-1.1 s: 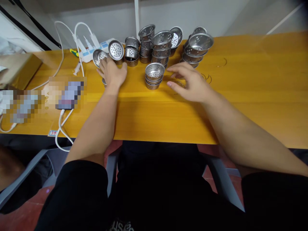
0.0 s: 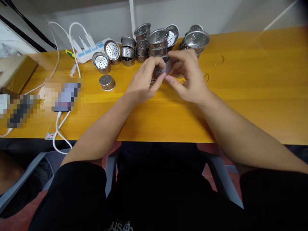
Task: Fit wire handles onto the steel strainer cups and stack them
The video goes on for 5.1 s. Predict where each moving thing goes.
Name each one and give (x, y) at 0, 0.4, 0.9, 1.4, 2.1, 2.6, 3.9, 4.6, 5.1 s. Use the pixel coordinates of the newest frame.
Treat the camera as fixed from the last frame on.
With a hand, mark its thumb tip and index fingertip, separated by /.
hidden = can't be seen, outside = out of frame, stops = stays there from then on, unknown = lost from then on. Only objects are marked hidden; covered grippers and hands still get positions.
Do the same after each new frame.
perforated steel strainer cup: (163, 65) (159, 66) (162, 76) (159, 74) (159, 72) (146, 59) (153, 65) stops
perforated steel strainer cup: (107, 82) (107, 82) (107, 82) (107, 82) (107, 82) (107, 82) (107, 82) (109, 86) (123, 78)
left hand: (161, 78)/(163, 67) (158, 84)/(155, 47) (159, 94)/(169, 60) (157, 94)/(165, 63) (160, 88)/(161, 59) (148, 72)/(138, 47) (156, 74)/(150, 53) (123, 70)/(109, 59) unknown
right hand: (163, 82)/(163, 57) (161, 85)/(159, 75) (156, 97)/(154, 83) (163, 89)/(158, 83) (168, 83)/(165, 78) (169, 88)/(171, 81) (158, 87)/(155, 65) (161, 86)/(157, 62) (163, 81)/(160, 54)

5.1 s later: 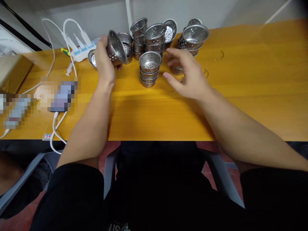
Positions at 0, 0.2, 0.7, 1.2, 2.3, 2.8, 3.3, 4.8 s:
perforated steel strainer cup: (120, 73) (133, 62) (156, 70) (155, 73) (143, 58) (141, 50) (149, 53) (145, 56)
right hand: (160, 79)/(157, 50) (156, 84)/(149, 64) (151, 95)/(145, 83) (162, 83)/(157, 81) (166, 78)/(169, 75) (165, 82)/(164, 77) (156, 82)/(155, 48) (153, 81)/(149, 51)

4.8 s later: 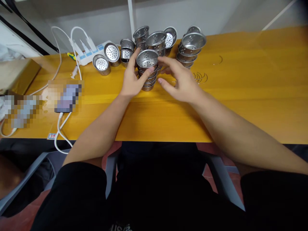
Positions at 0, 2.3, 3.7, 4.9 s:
perforated steel strainer cup: (148, 70) (136, 55) stops
perforated steel strainer cup: (147, 61) (135, 47) stops
stack of steel strainer cups: (149, 81) (135, 67) stops
perforated steel strainer cup: (101, 63) (109, 65) (155, 78) (153, 81)
left hand: (150, 73)/(142, 46) (131, 71)/(119, 64) (160, 89)/(160, 70) (154, 90)/(153, 72)
right hand: (154, 84)/(151, 56) (160, 87)/(156, 72) (152, 95)/(152, 91) (159, 84)/(169, 83)

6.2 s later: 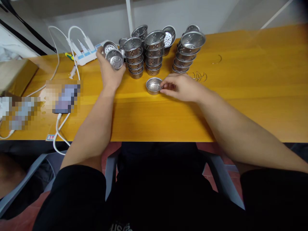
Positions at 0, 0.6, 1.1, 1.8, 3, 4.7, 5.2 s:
perforated steel strainer cup: (110, 48) (110, 48) (110, 48) (110, 48) (110, 48) (100, 64) (108, 66)
right hand: (159, 93)/(159, 90) (156, 87)/(153, 71) (155, 86)/(154, 78) (160, 77)/(155, 70) (159, 90)/(159, 79) (158, 91)/(153, 77) (158, 92)/(154, 76)

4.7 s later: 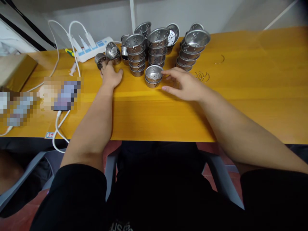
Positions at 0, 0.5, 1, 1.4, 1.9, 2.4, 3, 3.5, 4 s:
perforated steel strainer cup: (101, 61) (109, 64) (116, 66) (114, 37) (151, 57) (161, 64) (160, 72) (156, 72) (157, 73)
thin curved wire handle: hidden hidden hidden hidden (153, 44) (159, 58) (166, 72) (168, 72) (171, 71)
left hand: (123, 64)/(115, 64) (123, 70)/(122, 71) (139, 81)/(140, 69) (162, 85)/(163, 63) (158, 72)/(156, 71) (162, 80)/(158, 48) (157, 84)/(165, 59) (155, 82)/(160, 62) (159, 91)/(164, 58)
right hand: (160, 90)/(155, 75) (160, 91)/(156, 74) (160, 90)/(156, 75) (160, 90)/(156, 75) (162, 83)/(162, 56) (162, 83)/(160, 72) (161, 82)/(163, 79) (162, 89)/(157, 71) (163, 89)/(164, 85)

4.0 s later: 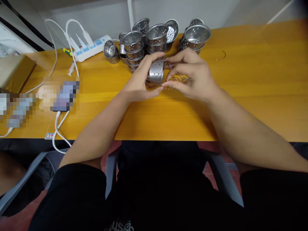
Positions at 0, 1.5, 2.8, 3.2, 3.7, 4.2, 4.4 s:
perforated steel strainer cup: (110, 49) (110, 49) (110, 48) (111, 52) (114, 62) (111, 41) (138, 52)
perforated steel strainer cup: (114, 58) (114, 58) (114, 58) (116, 62) (115, 64) (113, 67) (112, 69)
left hand: (159, 90)/(163, 56) (153, 80)/(149, 58) (126, 65)/(120, 64) (126, 63)/(118, 63) (125, 60)/(102, 48) (127, 49)/(97, 24) (148, 66)/(130, 30)
right hand: (162, 88)/(163, 83) (160, 85)/(159, 69) (161, 86)/(158, 69) (161, 86)/(158, 70) (161, 86)/(158, 70) (160, 86)/(158, 70) (163, 78)/(161, 63)

